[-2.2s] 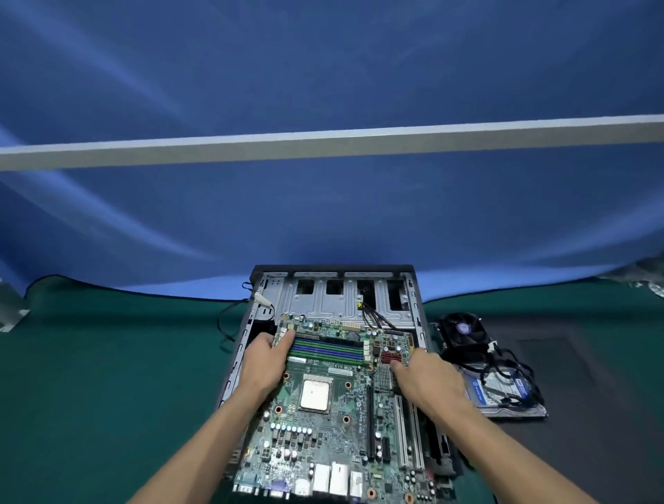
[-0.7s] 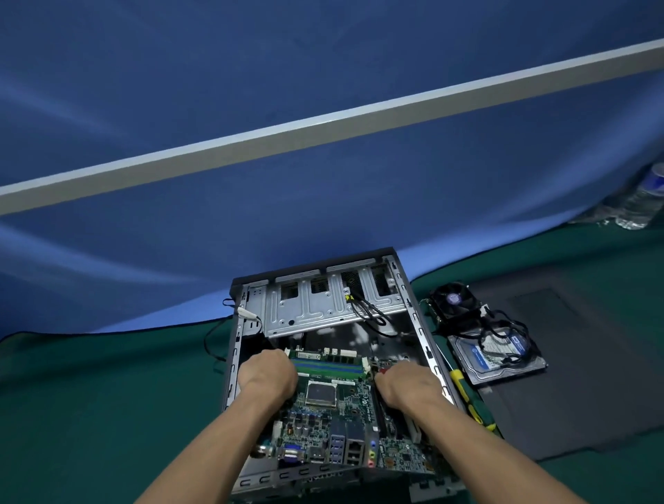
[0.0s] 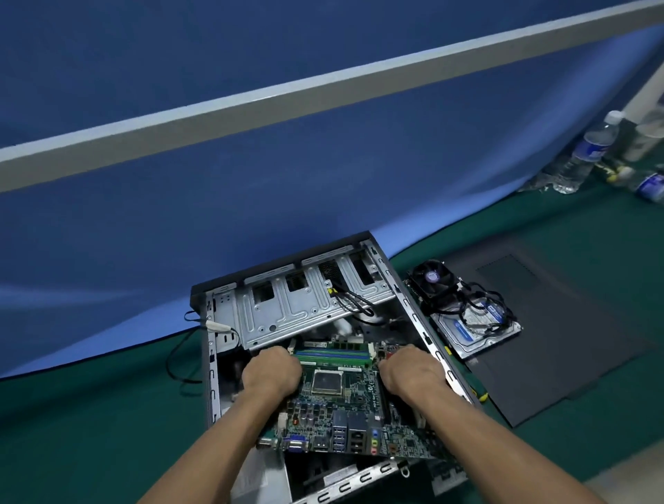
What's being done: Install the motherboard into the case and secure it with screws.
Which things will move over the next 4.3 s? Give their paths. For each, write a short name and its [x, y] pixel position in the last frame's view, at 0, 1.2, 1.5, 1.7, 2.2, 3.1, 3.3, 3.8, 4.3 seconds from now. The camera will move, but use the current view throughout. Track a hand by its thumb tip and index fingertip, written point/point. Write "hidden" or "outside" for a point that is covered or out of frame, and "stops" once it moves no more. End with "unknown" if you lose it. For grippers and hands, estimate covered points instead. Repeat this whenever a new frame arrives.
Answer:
green motherboard: [344, 400] [343, 378] [338, 372] [342, 364] [360, 365] [347, 358] stops
left hand: [289, 352]/[284, 370] [313, 390]/[328, 400] [318, 398]/[318, 368] [320, 387]/[323, 365] [359, 400]/[349, 372] [338, 416]/[337, 401] [334, 418]/[333, 403] [309, 419]/[309, 419] [272, 419]/[280, 402]
right hand: [393, 355]/[411, 347] [377, 350]/[389, 369] [376, 343]/[390, 340] [377, 347]/[380, 331] [372, 383]/[367, 365] [350, 363]/[355, 349] [350, 362]/[355, 347] [351, 369]/[356, 351] [353, 364]/[351, 349]

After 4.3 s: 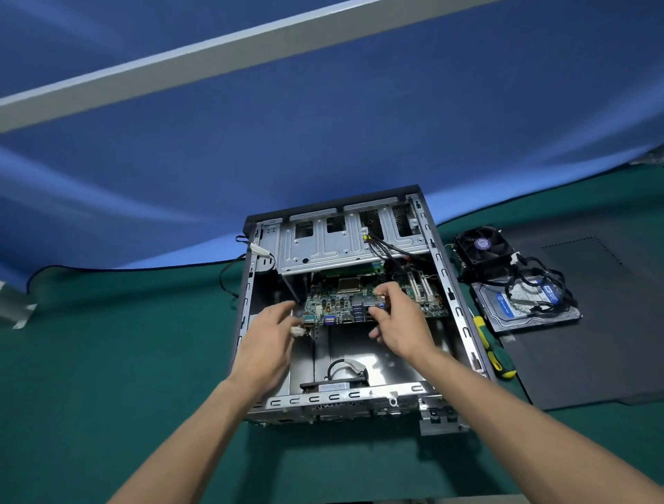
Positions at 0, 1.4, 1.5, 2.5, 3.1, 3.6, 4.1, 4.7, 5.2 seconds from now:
green motherboard: [365, 299] [359, 291] [361, 293] [364, 304] [365, 309] [369, 313] [369, 313] [372, 321] [374, 322]
yellow and black power cable with white connector: [298, 331] [280, 287] [281, 284] [303, 304] [319, 294] [335, 331] stops
left hand: [287, 332]/[298, 321] [273, 288]/[280, 301] [275, 283]/[286, 294] [298, 303]/[302, 301] [318, 306]/[309, 297] [341, 356]/[336, 364] [350, 354]/[343, 351] [364, 365]/[368, 374] [362, 334]/[356, 343]
right hand: [370, 305]/[371, 292] [354, 303]/[371, 276] [354, 307]/[372, 279] [369, 331]/[383, 306] [374, 342]/[377, 315] [386, 344]/[382, 325] [389, 347]/[385, 340] [385, 369]/[383, 356] [391, 369]/[385, 357]

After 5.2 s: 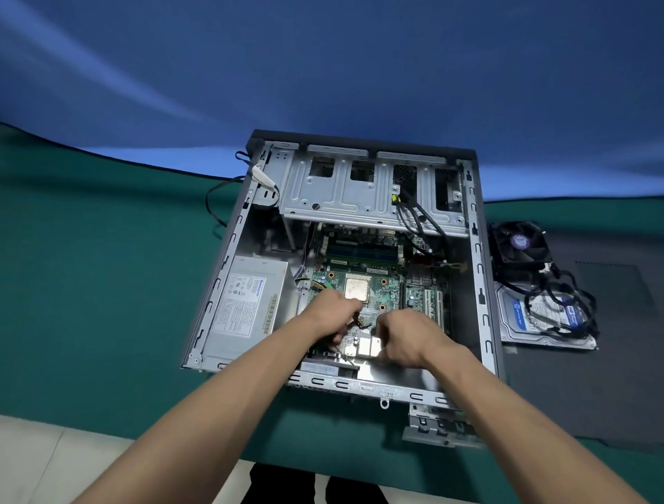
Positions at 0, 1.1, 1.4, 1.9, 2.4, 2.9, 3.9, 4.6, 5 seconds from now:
green motherboard: [373, 296] [373, 297] [373, 311] [372, 319] [375, 322] [378, 321] [374, 316] stops
left hand: [358, 307]/[349, 316] [362, 295]/[362, 268] [361, 291]/[362, 265] [360, 293]/[360, 260] [364, 295]/[366, 265] [362, 296]/[364, 264] [423, 254]/[418, 269] [480, 259]/[483, 276] [479, 259]/[486, 274]
right hand: [380, 352]/[376, 337] [405, 295]/[408, 304] [400, 312]/[404, 317] [401, 319]/[402, 319] [406, 324]/[406, 323] [404, 290]/[401, 295] [483, 265]/[476, 279] [484, 301]/[470, 297] [477, 294]/[466, 292]

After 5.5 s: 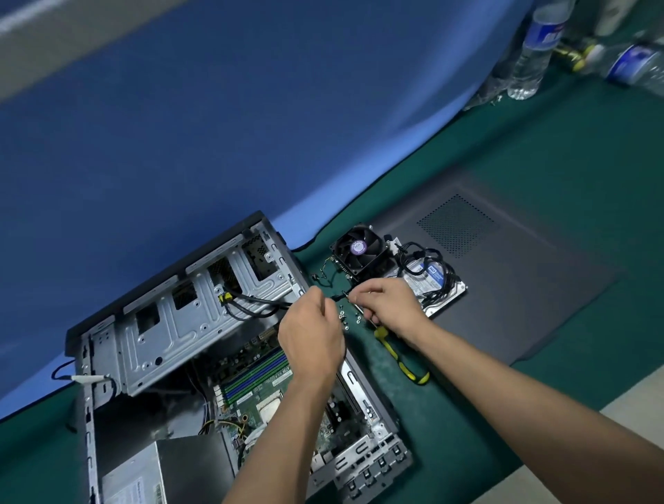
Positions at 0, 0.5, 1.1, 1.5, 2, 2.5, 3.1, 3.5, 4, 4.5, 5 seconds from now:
yellow and green screwdriver: [382, 334] [382, 336] [383, 339] [397, 342] [297, 332] [219, 386] [219, 393] [186, 404] [180, 392] [245, 349] [256, 346]
small metal screw: [350, 298] [336, 312] hidden hidden hidden [132, 385] [151, 407] [133, 425] [197, 403] [258, 367] [267, 363]
left hand: [320, 295]/[322, 319] [326, 298]/[341, 335] [374, 337]/[366, 369] [357, 325]/[366, 357] [175, 333]/[203, 323] [131, 373]/[152, 368] [151, 388]/[167, 384] [147, 396]/[162, 387] [220, 382]/[230, 369] [274, 363]/[291, 355] [284, 357]/[301, 345]
right hand: [349, 297]/[348, 299] [333, 318]/[335, 321] [392, 354]/[402, 339] [405, 354]/[417, 358] [310, 339]/[319, 324] [233, 388]/[239, 364] [223, 396]/[235, 357] [201, 399]/[217, 389] [189, 365]/[193, 362] [256, 329]/[256, 329] [268, 329]/[268, 326]

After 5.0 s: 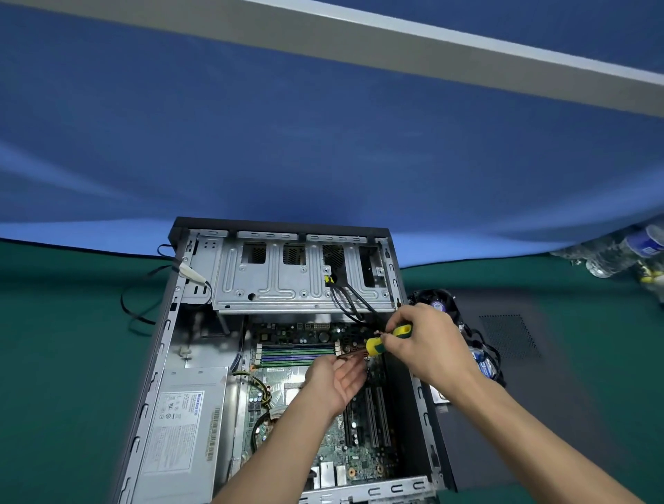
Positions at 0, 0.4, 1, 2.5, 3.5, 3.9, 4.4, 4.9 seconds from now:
yellow and green screwdriver: [375, 346] [380, 353] [371, 349] [363, 352] [364, 354] [368, 360] [361, 355] [351, 331]
left hand: [338, 358]/[354, 357] [318, 368]/[331, 370] [315, 365]/[325, 362] [318, 363]/[331, 364] [323, 366]/[332, 372] [324, 365]/[334, 371] [324, 360]/[334, 364] [329, 365]/[334, 370]
right hand: [381, 336]/[387, 335] [385, 341]/[388, 338] [375, 337]/[379, 334] [372, 308]/[383, 313] [365, 328]/[380, 311] [372, 332]/[384, 336] [360, 335]/[366, 338] [335, 325]/[346, 298]

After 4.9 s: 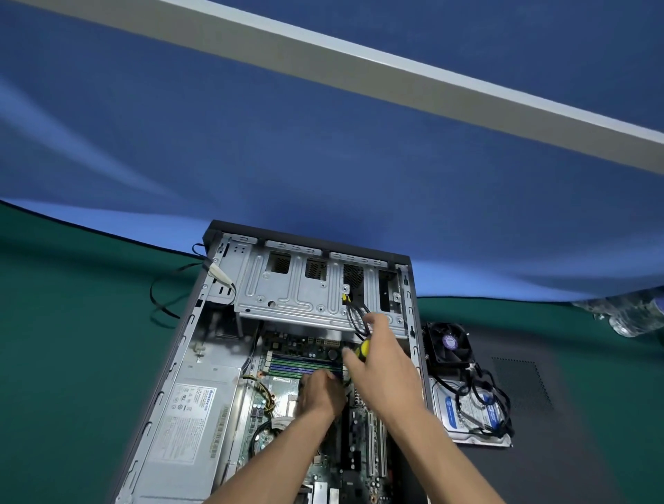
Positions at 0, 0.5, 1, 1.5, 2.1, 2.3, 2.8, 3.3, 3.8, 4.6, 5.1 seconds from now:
yellow and green screwdriver: [363, 351] [376, 371] [378, 386] [383, 381] [379, 383] [384, 381] [374, 381] [379, 381] [381, 389] [470, 379] [444, 399]
left hand: [334, 383]/[339, 389] [328, 381]/[338, 391] [328, 384]/[336, 392] [325, 386]/[333, 393] [327, 383]/[336, 393] [327, 383]/[336, 393] [326, 385]/[335, 394] [329, 386]/[338, 392] [326, 389]/[333, 394] [384, 349]/[390, 367] [433, 373]/[425, 386]
right hand: [348, 343]/[362, 318] [382, 335]/[404, 343] [390, 359]/[393, 365] [392, 360]/[409, 350] [381, 366]/[396, 355] [377, 368]/[395, 359] [384, 347]/[397, 354] [390, 354]/[402, 357] [398, 380]/[398, 368] [450, 377]/[469, 393] [430, 395]/[434, 406]

